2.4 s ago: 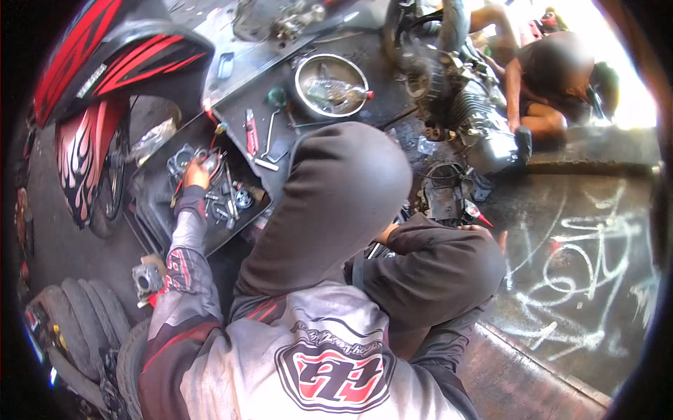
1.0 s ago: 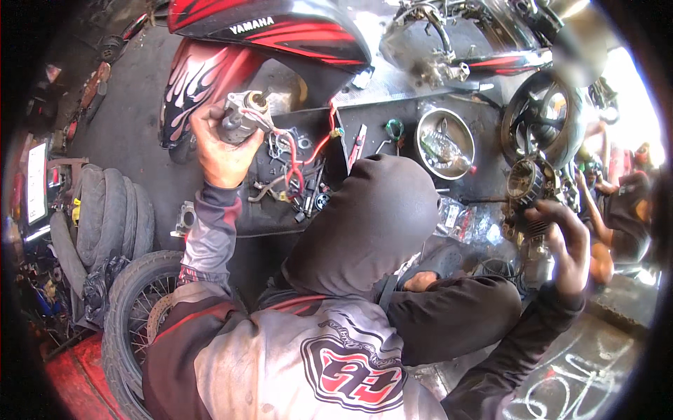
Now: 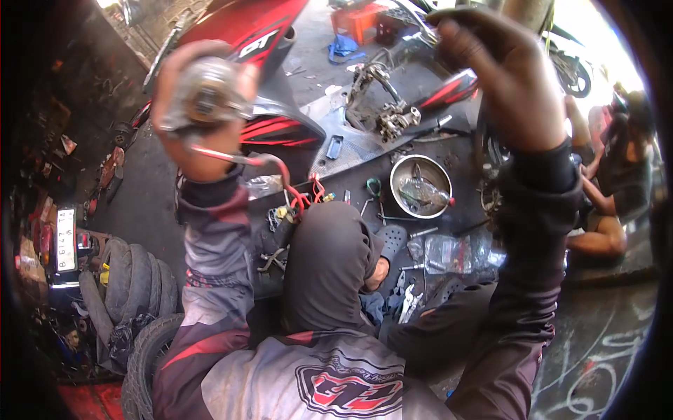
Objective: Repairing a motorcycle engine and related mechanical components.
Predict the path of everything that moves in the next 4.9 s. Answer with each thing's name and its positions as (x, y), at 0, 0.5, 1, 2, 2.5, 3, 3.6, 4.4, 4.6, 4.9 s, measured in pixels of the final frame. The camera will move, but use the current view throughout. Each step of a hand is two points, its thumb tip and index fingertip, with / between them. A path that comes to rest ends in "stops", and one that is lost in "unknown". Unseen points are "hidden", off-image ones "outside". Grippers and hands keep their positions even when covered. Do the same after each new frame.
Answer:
starter motor with red cable: (208, 97) (256, 90) (383, 85) (446, 183) (436, 153) (416, 129) (426, 166) (422, 163) (407, 123) (381, 99)
dark blue-grey rag: (373, 307) (373, 307) (373, 307) (556, 191) (541, 212) (482, 193) (473, 177) (478, 181) (458, 184) (398, 206)
left hand: (251, 67)/(222, 45) (200, 91)/(272, 66) (335, 46)/(401, 72) (445, 213)/(455, 157) (417, 136)/(446, 145) (428, 164)/(422, 115) (415, 168)/(432, 143) (421, 162)/(432, 130) (414, 132)/(409, 106) (411, 118)/(397, 104)

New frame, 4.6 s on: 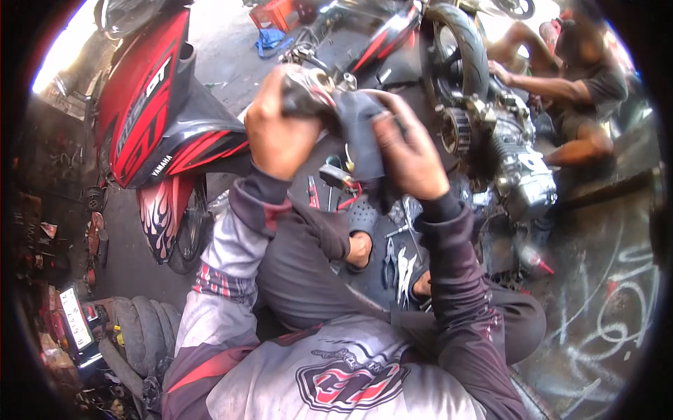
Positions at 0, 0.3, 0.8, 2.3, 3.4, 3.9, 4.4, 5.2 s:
starter motor with red cable: (307, 92) (272, 80) (279, 80) (232, 107) (408, 5) (458, 50) (484, 82) (490, 99)
dark blue-grey rag: (361, 136) (321, 182) (310, 89) (326, 144) (315, 138) stops
left hand: (320, 98)/(302, 74) (310, 86)/(292, 78) (292, 105)/(305, 71) (256, 107)/(238, 90) (410, 7)/(417, 1) (452, 3)/outside (482, 92)/(480, 67) (489, 96)/(485, 92)
right hand: (377, 120)/(378, 97) (323, 182)/(334, 157) (317, 100)/(330, 45) (319, 135)/(333, 123) (479, 122)/(460, 138) (600, 132)/(597, 146) (459, 190)/(445, 201) (501, 162)/(487, 164)

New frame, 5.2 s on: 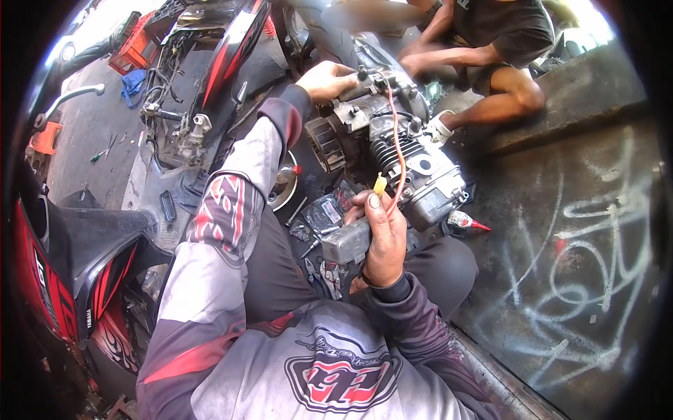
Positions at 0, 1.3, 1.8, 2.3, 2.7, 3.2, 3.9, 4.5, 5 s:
starter motor with red cable: (360, 84) (367, 89) (372, 92) (374, 90) stops
left hand: (356, 83)/(353, 75) (368, 101)/(360, 79) (369, 106)/(368, 86) (371, 103)/(373, 84) (372, 103)/(372, 84) (375, 101)/(370, 85) stops
right hand: (374, 198)/(356, 202) (353, 175)/(360, 182) (354, 188)/(356, 189) (387, 104)/(389, 98) (386, 86)/(388, 78) (390, 87)/(387, 83) (389, 86)/(390, 79) (385, 90)/(383, 79) (392, 91)/(392, 80)

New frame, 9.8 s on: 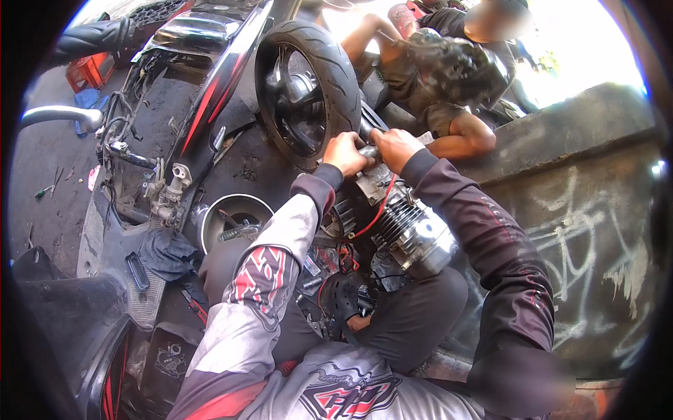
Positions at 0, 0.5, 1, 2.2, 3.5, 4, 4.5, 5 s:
right hand: (384, 148)/(379, 141) (381, 145)/(376, 137) (382, 149)/(376, 141) (381, 149)/(376, 142) (380, 154)/(377, 148) (372, 160)/(365, 152) (358, 233)/(355, 219) (374, 241)/(372, 228)

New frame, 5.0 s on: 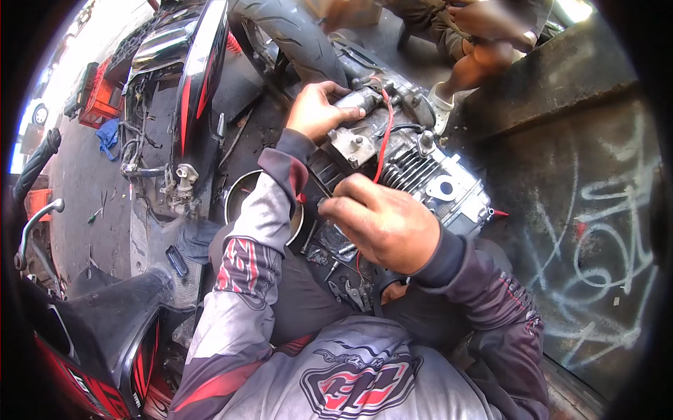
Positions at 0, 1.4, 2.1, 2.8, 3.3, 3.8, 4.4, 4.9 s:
starter motor with red cable: (357, 101) (367, 96) (362, 96) (354, 95) (350, 96) (353, 95) (369, 91) (375, 91)
left hand: (360, 115)/(349, 97) (381, 106)/(351, 102) (376, 109)/(344, 102) (369, 110)/(327, 104) (364, 111)/(325, 102) (365, 110)/(326, 101) (380, 106)/(343, 96) (386, 115)/(355, 99)
right hand: (349, 218)/(335, 205) (443, 103)/(451, 100) (435, 164)/(457, 166) (428, 156)/(449, 160) (425, 157)/(448, 165) (428, 158)/(451, 166) (432, 145)/(453, 148) (395, 105)/(411, 102)

